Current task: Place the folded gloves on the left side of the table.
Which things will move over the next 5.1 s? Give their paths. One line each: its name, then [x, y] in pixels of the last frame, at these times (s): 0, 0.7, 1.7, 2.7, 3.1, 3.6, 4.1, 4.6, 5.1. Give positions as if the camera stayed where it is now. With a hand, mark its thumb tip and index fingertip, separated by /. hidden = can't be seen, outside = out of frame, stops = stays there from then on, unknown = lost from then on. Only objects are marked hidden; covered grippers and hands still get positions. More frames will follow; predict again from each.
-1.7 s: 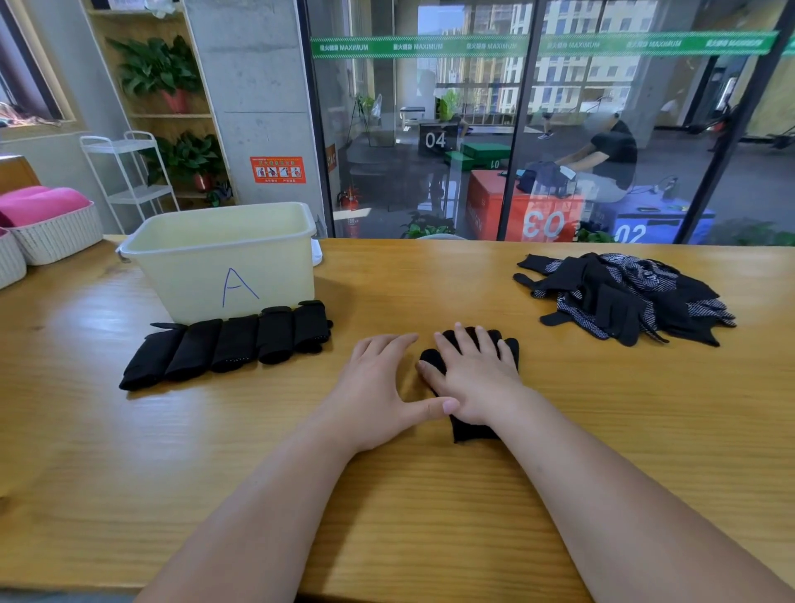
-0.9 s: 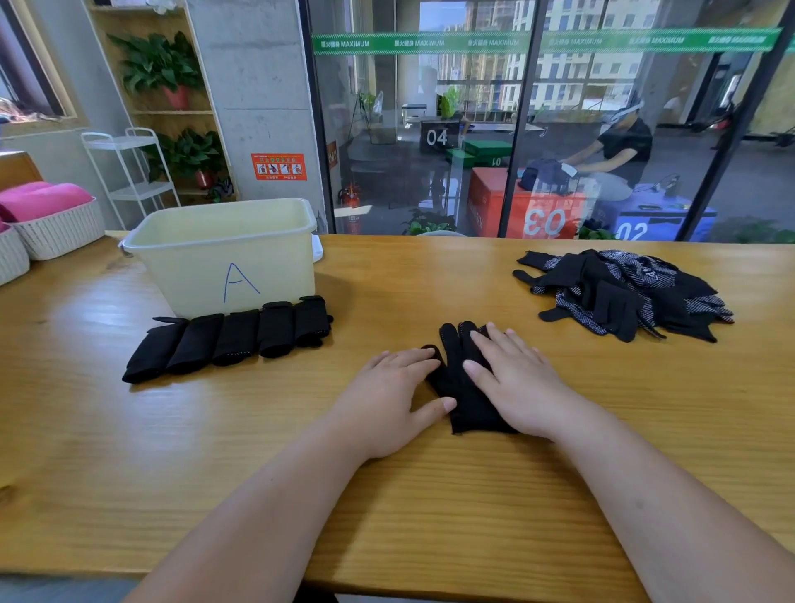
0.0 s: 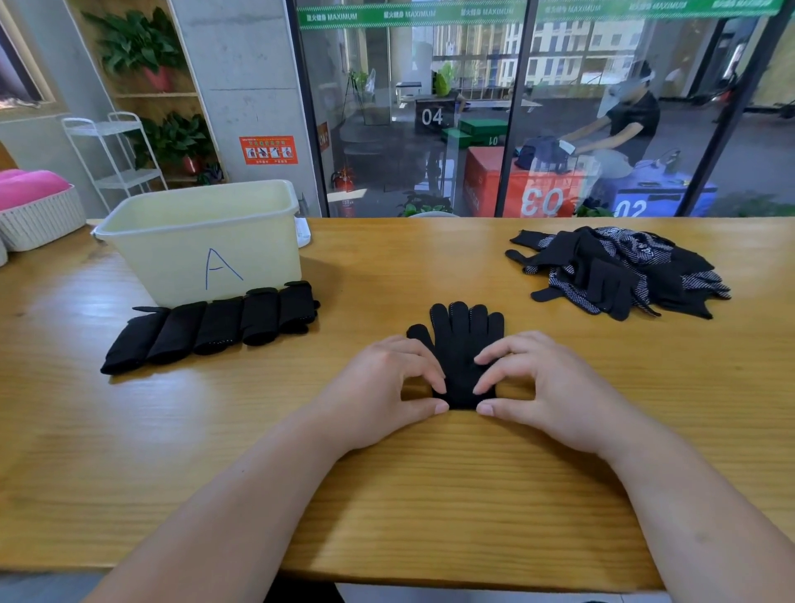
left hand: [447, 406]/[444, 391] [452, 402]/[444, 384] [437, 375]/[437, 363] [446, 376]/[442, 361] [440, 361]/[439, 348] [428, 353]/[434, 332] [439, 366]/[435, 349] [426, 342]/[427, 331] [416, 340]/[433, 332]
right hand: [478, 411]/[477, 396] [481, 400]/[482, 394] [478, 382]/[484, 380] [477, 369]/[472, 359] [484, 369]/[473, 348] [483, 356]/[485, 333] [480, 361]/[471, 351] [488, 348]/[483, 328] [499, 347]/[489, 322]

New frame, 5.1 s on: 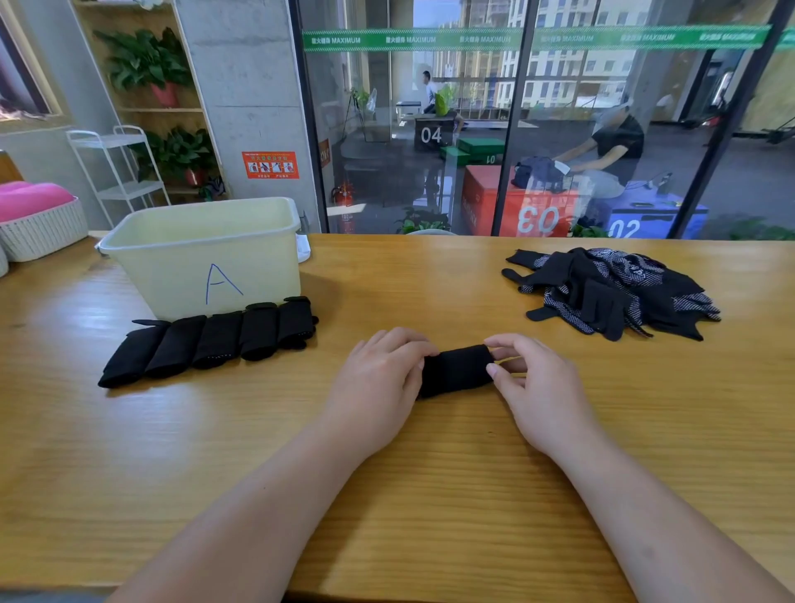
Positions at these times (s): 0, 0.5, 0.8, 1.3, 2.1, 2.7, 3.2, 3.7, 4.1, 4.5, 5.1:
pair of black gloves: [452, 370] [456, 367] [453, 369] [442, 382] [369, 356] [338, 323] [328, 317] stops
left hand: [413, 358]/[430, 350] [460, 410]/[446, 352] [460, 416]/[447, 355] [422, 379]/[426, 363] [332, 347]/[324, 315] [303, 337]/[296, 312] [305, 337]/[295, 314] [327, 345]/[313, 319] [441, 353]/[422, 325] [536, 356]/[514, 324] [539, 349]/[523, 325]
right hand: [494, 366]/[485, 341] [484, 371]/[480, 327] [457, 408]/[468, 348] [478, 382]/[450, 371] [384, 354]/[379, 330] [347, 320]/[349, 302] [334, 313]/[340, 296] [385, 327]/[394, 302] [482, 343]/[492, 315] [554, 346]/[567, 318] [575, 331]/[584, 330]

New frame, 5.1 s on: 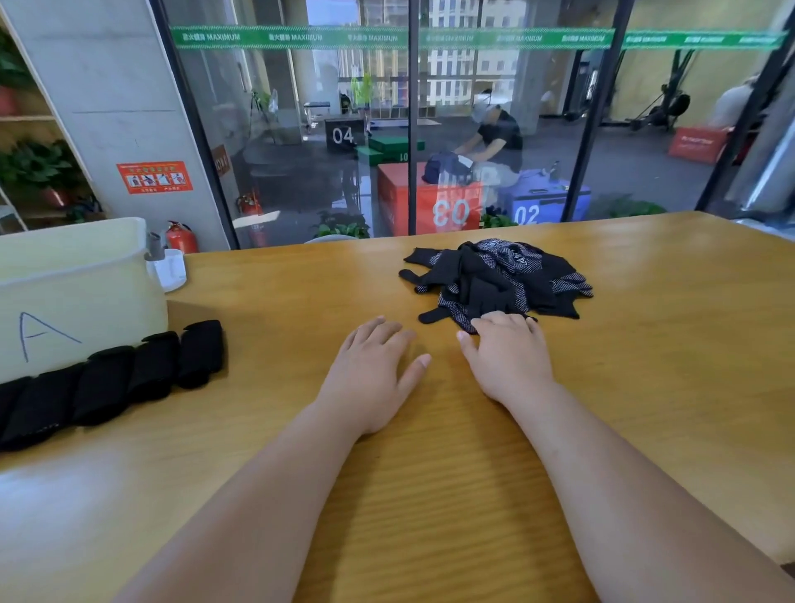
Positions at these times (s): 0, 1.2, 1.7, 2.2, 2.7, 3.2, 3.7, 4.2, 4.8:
black dotted glove: [487, 302] [441, 356] [421, 362] [394, 353] [335, 314] [316, 351] [303, 356] [294, 353] [294, 353]
black dotted glove: hidden [456, 315] [452, 322] [449, 317] [444, 318] [443, 324] [428, 345] [424, 349] [418, 343]
left hand: [426, 355]/[413, 330] [400, 352]/[408, 326] [362, 343]/[344, 332] [341, 314]/[336, 308] [350, 335]/[364, 314] [347, 374]/[350, 344] [335, 363]/[334, 356] [331, 359]/[332, 356] [326, 351]/[326, 353]
right hand: [463, 329]/[475, 324] [470, 326]/[459, 325] [466, 335]/[451, 329] [460, 328]/[447, 326] [456, 330]/[445, 328] [438, 347]/[433, 334] [462, 349]/[441, 321] [440, 351]/[440, 343] [421, 302]/[417, 303]

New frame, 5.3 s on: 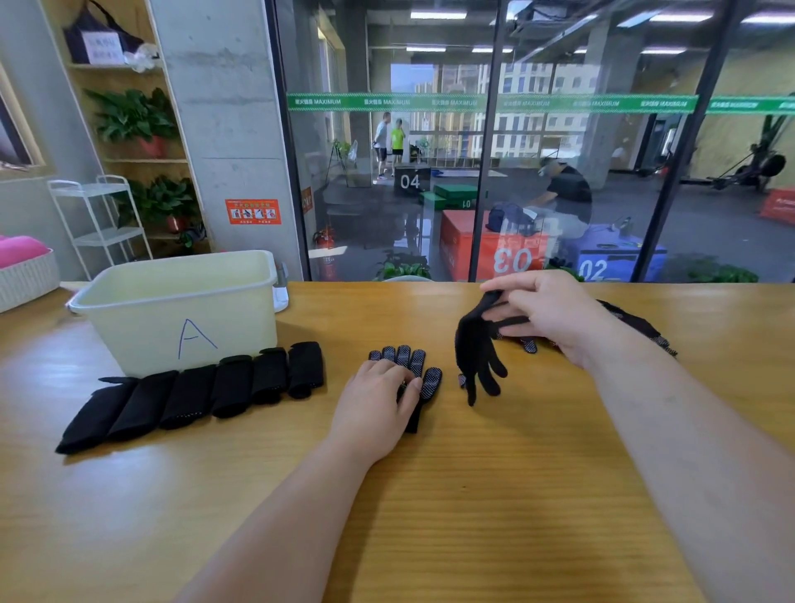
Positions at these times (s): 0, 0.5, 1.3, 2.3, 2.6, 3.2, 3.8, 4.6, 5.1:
black dotted glove: [400, 382] [400, 382] [400, 382] [400, 382] [400, 382] [400, 382] [400, 382] [423, 340] [427, 338]
black dotted glove: [477, 344] [465, 344] [475, 382] [479, 381] [479, 381] [479, 381] [479, 381] [472, 384] [469, 390]
black dotted glove: hidden hidden [587, 348] [587, 348] [587, 350] [552, 361] [552, 360] [526, 354] [533, 386]
left hand: [416, 378]/[412, 381] [414, 379]/[409, 382] [420, 387]/[417, 371] [470, 391]/[471, 379] [464, 388]/[457, 381] [460, 391]/[456, 369] [460, 387]/[466, 368] [447, 375]/[437, 367] [445, 392]/[463, 379]
right hand: [514, 304]/[484, 293] [480, 286]/[482, 281] [486, 397]/[491, 403] [546, 372]/[561, 360] [568, 376]/[568, 355] [531, 387]/[535, 378] [510, 356]/[517, 345] [546, 363]/[548, 359] [547, 402]/[545, 391]

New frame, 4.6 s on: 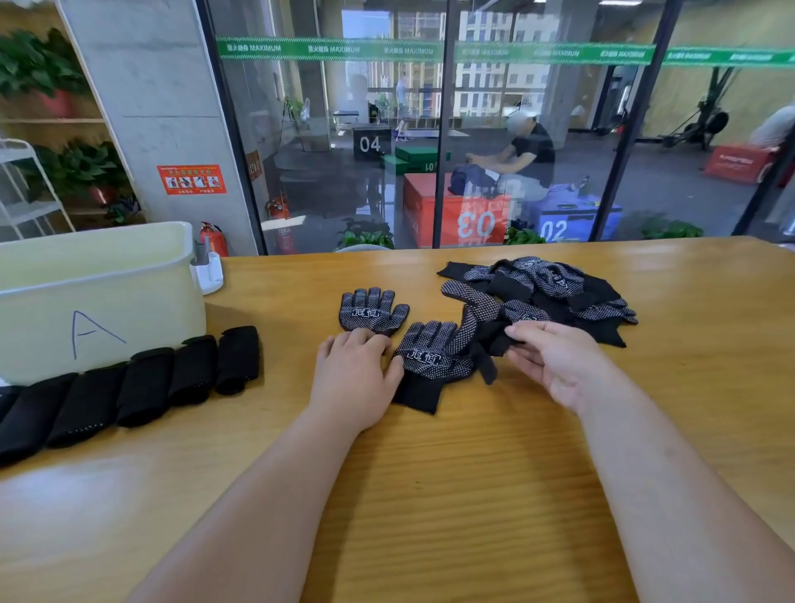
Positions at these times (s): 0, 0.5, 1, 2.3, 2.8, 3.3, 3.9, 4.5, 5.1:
black dotted glove: [369, 318] [375, 315] [375, 315] [372, 292] stops
black dotted glove: [429, 362] [424, 369] [418, 373] [397, 339] [376, 338] stops
black dotted glove: [484, 326] [493, 360] [481, 368] [456, 355] [452, 351] [456, 347] [448, 342] [416, 313] [295, 341]
black dotted glove: hidden hidden hidden hidden [514, 295] [522, 288] [506, 311] [491, 295] [370, 323]
black dotted glove: [528, 316] [528, 316] [528, 316] [528, 316] hidden hidden hidden [535, 355] [494, 466]
left hand: [400, 354]/[390, 345] [399, 374]/[418, 357] [421, 385]/[409, 368] [408, 337]/[401, 306] [451, 352]/[441, 320] [453, 355]/[443, 319] [446, 362]/[448, 355] [391, 256]/[398, 254] [304, 302]/[309, 310]
right hand: [505, 334]/[508, 330] [508, 376]/[506, 363] [490, 388]/[473, 338] [493, 346]/[507, 324] [489, 317]/[494, 299] [494, 304]/[510, 289] [490, 353]/[485, 338] [517, 271]/[501, 261] [423, 343]/[402, 322]

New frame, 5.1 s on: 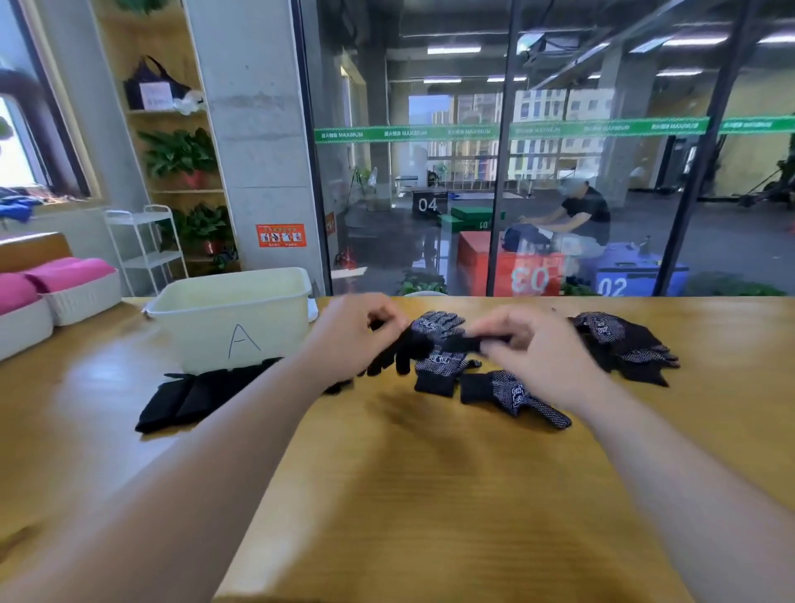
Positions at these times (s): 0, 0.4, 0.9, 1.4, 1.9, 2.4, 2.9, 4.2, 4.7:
black dotted glove: [441, 368] [441, 368] [441, 368] [484, 342] [490, 345] stops
black dotted glove: [393, 348] [396, 446] [395, 419] [394, 420] [397, 425] [389, 440] stops
black dotted glove: [447, 336] [465, 433] [474, 426] [497, 393] [489, 424] [476, 443] [484, 431] [473, 441] [474, 437]
black dotted glove: [512, 394] [512, 394] [512, 394] [562, 371] [563, 386] stops
left hand: [401, 321]/[405, 327] [430, 435]/[426, 403] [437, 417]/[425, 378] [434, 407]/[422, 374] [421, 417]/[413, 396] [415, 437]/[408, 397] [401, 413]/[400, 393] [411, 421]/[413, 409] [405, 452]/[399, 447]
right hand: [483, 352]/[470, 335] [480, 421]/[472, 394] [441, 393]/[442, 368] [480, 359]/[498, 344] [481, 429]/[468, 392] [458, 446]/[448, 413] [477, 403]/[481, 376] [465, 426]/[451, 413] [487, 428]/[469, 425]

